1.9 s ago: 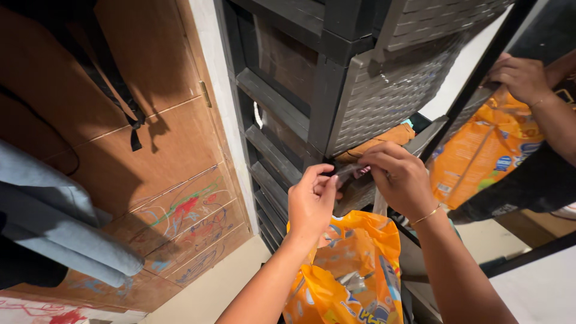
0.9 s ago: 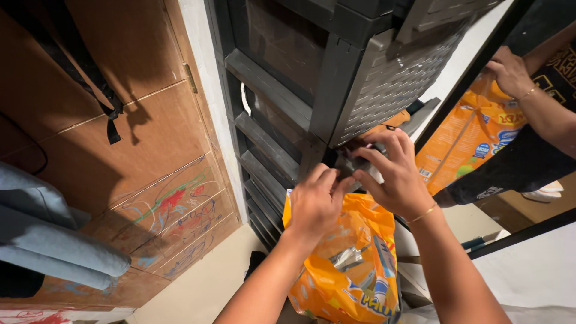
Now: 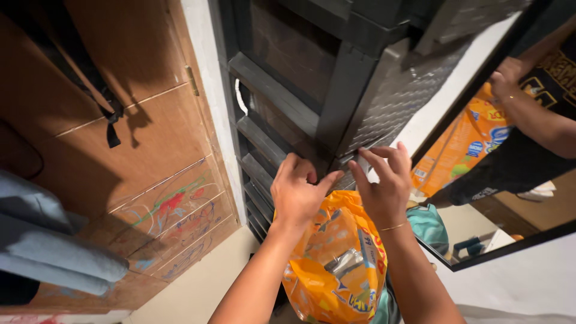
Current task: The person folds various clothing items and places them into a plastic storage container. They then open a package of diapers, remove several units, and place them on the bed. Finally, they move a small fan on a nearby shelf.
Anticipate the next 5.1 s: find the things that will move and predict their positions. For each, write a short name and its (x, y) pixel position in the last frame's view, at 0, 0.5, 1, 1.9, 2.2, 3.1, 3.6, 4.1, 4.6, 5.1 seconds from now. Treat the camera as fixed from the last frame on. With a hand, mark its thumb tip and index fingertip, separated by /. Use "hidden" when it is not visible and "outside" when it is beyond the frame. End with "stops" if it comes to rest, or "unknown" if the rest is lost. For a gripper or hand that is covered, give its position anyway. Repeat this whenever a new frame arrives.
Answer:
orange plastic diaper bag: (337, 259) (335, 255) (327, 255) (309, 249) (311, 240) stops
gray woven-pattern plastic drawer: (364, 162) (351, 168) (351, 168) (351, 168) (351, 168) hidden hidden hidden hidden hidden
left hand: (339, 175)/(310, 182) (340, 169)/(306, 142) (313, 204)/(290, 202) (274, 222)/(264, 196) (237, 224)/(228, 207) (246, 258)/(250, 251) outside outside outside outside
right hand: (352, 162)/(362, 150) (358, 167)/(378, 154) (355, 206)/(354, 206) (371, 225)/(378, 199) (370, 264)/(376, 235) outside outside outside outside outside

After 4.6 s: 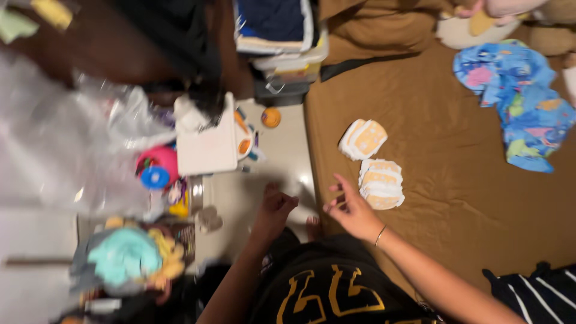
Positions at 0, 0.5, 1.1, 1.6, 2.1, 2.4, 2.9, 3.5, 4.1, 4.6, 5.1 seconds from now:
small black fan: (209, 101) (209, 101) (209, 101) (209, 101) (209, 101) (209, 101) (209, 101) (209, 101) (209, 101) (209, 101) (220, 105)
left hand: (297, 198)/(291, 202) (278, 148)/(279, 150) (267, 147)/(268, 150) (276, 178)/(275, 178) (298, 213)/(294, 210) (312, 204)/(306, 201) (327, 177)/(321, 175) (324, 160)/(321, 158) (258, 192)/(258, 195) (226, 194)/(226, 197) (208, 167)/(206, 177)
right hand: (326, 210)/(335, 177) (283, 158)/(301, 130) (262, 158)/(275, 133) (287, 193)/(285, 171) (310, 217)/(305, 196) (328, 208)/(327, 187) (345, 183)/(350, 168) (324, 178)/(336, 171) (278, 180)/(282, 164) (226, 176)/(236, 157) unknown

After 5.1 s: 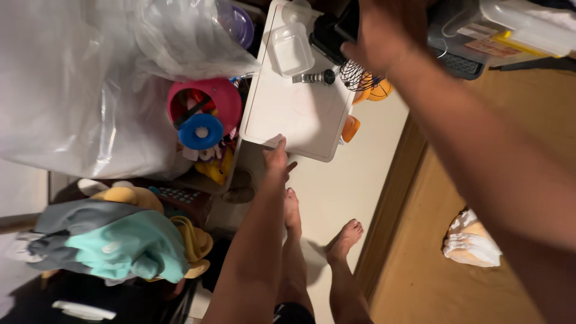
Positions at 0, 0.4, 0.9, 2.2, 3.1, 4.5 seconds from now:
small white table: (297, 95) (289, 97) (287, 128) (270, 202) (251, 240) (241, 262)
small black fan: (362, 53) (360, 56) (356, 83) (327, 179) (304, 239) (284, 279)
left hand: (283, 139)/(268, 147) (281, 145)/(282, 149) (286, 173)/(285, 175) (273, 237)/(274, 239) (252, 271)/(250, 271) (234, 290)/(233, 288)

